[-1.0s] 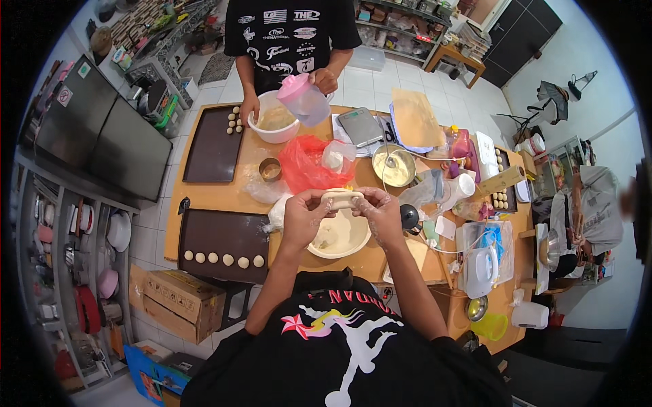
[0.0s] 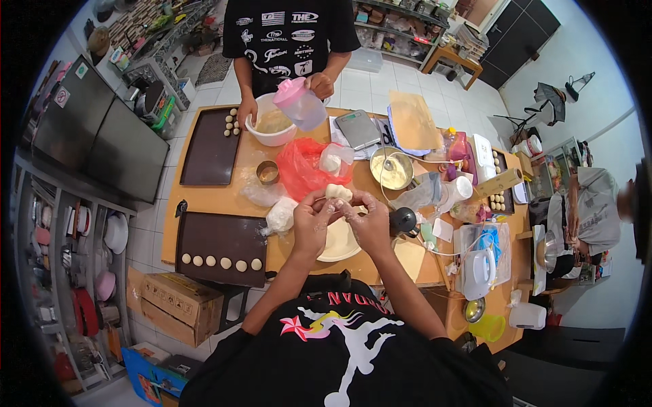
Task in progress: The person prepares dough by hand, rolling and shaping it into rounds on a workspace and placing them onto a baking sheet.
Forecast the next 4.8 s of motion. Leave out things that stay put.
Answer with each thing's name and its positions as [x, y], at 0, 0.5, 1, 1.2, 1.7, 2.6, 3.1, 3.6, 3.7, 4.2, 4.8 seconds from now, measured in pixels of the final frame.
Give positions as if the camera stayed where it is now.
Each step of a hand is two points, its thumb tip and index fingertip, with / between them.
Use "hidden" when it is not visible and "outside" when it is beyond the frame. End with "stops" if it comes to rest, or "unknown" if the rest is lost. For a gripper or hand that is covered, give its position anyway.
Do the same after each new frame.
small piece of pale dough: [338, 193] [342, 197] [333, 201] [337, 202] [341, 206] [334, 205] [330, 211] [330, 220] [330, 224] [327, 228] hidden
left hand: [331, 199]/[333, 191] [320, 194]/[328, 192] [321, 199]/[339, 193] [327, 197]/[335, 197] [324, 193]/[333, 200] [320, 196]/[335, 200] [314, 197]/[335, 200] [315, 188]/[334, 188] [323, 188]/[344, 193] [321, 195]/[344, 195] [306, 191]/[329, 180]
right hand: [341, 204]/[346, 194] [352, 200]/[349, 189] [346, 198]/[343, 197] [344, 202]/[339, 200] [347, 207]/[338, 202] [343, 203]/[342, 202] [338, 206]/[334, 204] [331, 223]/[329, 215] [332, 226]/[329, 220] [332, 218]/[352, 191] [322, 199]/[332, 172]

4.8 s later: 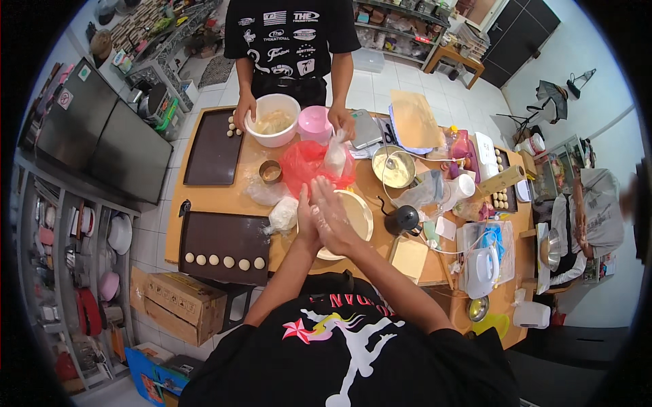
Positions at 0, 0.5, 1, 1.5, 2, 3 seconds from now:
left hand: [307, 190]/[330, 179] [310, 196]/[350, 190] [315, 199]/[358, 196] [308, 197]/[352, 195] [306, 193]/[345, 188] [313, 203]/[358, 200]
right hand: [323, 197]/[332, 170] [316, 216]/[327, 191] [317, 213]/[327, 187] [318, 220]/[331, 192] [314, 224]/[324, 199] [312, 230]/[320, 206]

